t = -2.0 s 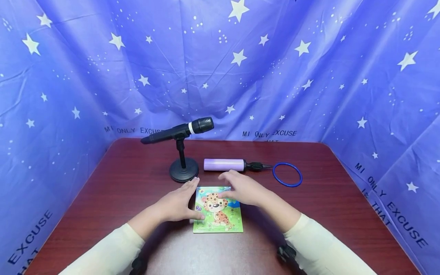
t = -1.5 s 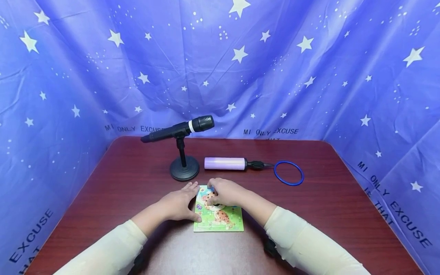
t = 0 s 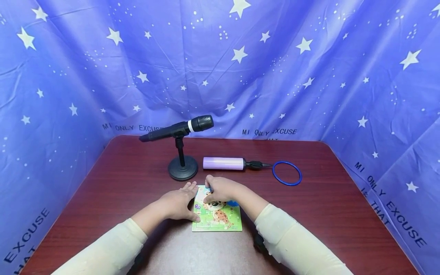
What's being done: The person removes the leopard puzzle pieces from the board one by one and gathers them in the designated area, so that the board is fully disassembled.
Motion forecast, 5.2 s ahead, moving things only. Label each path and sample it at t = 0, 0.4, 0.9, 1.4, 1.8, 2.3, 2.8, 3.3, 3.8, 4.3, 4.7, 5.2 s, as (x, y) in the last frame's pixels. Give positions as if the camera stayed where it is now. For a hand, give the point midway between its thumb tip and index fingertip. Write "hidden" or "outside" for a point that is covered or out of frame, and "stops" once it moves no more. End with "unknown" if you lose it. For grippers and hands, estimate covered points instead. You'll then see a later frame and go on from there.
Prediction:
puzzle piece with leopard ear: (205, 193) (205, 193) (204, 193) (205, 193) (207, 191) (232, 186) (247, 193) stops
right hand: (208, 196) (208, 195) (208, 192) (208, 189) (211, 188) (237, 182) (251, 188) (251, 189) (234, 183) (215, 199) (215, 200) (217, 191)

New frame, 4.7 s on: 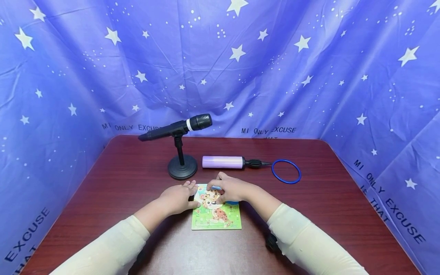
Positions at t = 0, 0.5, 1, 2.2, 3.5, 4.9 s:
puzzle piece with spotted forehead: (216, 192) (216, 192) (215, 192) (215, 192) (257, 187) (261, 190)
right hand: (214, 198) (216, 190) (217, 189) (218, 189) (260, 183) (263, 190)

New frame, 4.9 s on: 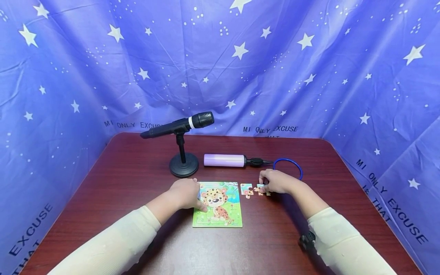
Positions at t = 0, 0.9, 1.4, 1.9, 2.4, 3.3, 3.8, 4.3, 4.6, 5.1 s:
blue-green corner puzzle piece: (230, 191) (230, 191) (230, 191) (230, 191) (230, 189) (235, 190) (258, 183) (278, 189) stops
left hand: (205, 199) (205, 199) (220, 205) (217, 215) stops
right hand: (265, 189) (229, 194) (229, 195) (228, 195) (229, 190) (235, 185) (257, 176) (278, 183) (281, 185) (279, 191)

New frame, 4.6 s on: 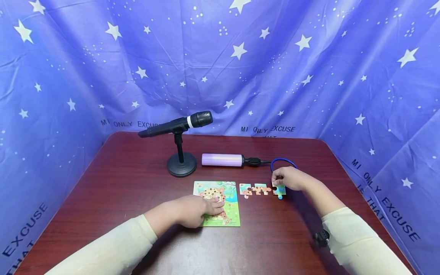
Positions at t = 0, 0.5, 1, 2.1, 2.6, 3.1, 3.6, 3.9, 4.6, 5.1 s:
puzzle piece with pond and grass: (230, 202) (230, 202) (230, 202) (230, 202) (230, 202) (230, 202) (229, 201) (230, 199) (239, 192) (266, 201)
right hand: (278, 185) (277, 191) (276, 191) (233, 202) (232, 207) (232, 206) (232, 205) (232, 200) (247, 188) (272, 196)

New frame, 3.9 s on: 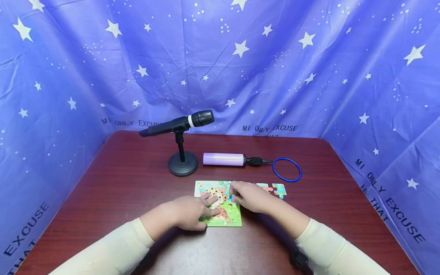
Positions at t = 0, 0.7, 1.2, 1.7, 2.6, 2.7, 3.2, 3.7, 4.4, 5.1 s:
puzzle piece with pond and grass: (232, 199) (241, 192) (268, 202) (280, 206) (283, 205) stops
right hand: (234, 200) (249, 188) (274, 197) (286, 200) (291, 206) (291, 206) (282, 196) (239, 202) (226, 209) (226, 206)

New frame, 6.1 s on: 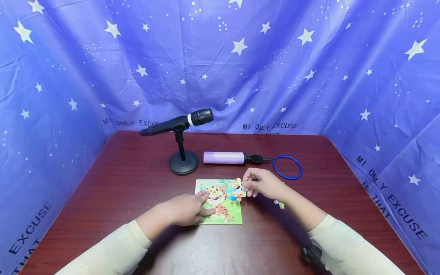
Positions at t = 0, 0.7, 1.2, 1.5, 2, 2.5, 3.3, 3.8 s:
puzzle piece with leopard nose: (238, 189) (266, 203) (267, 203) (267, 203) (267, 203) stops
right hand: (247, 186) (275, 198) (274, 199) (273, 202) (271, 197) (231, 197) (219, 206) (211, 204)

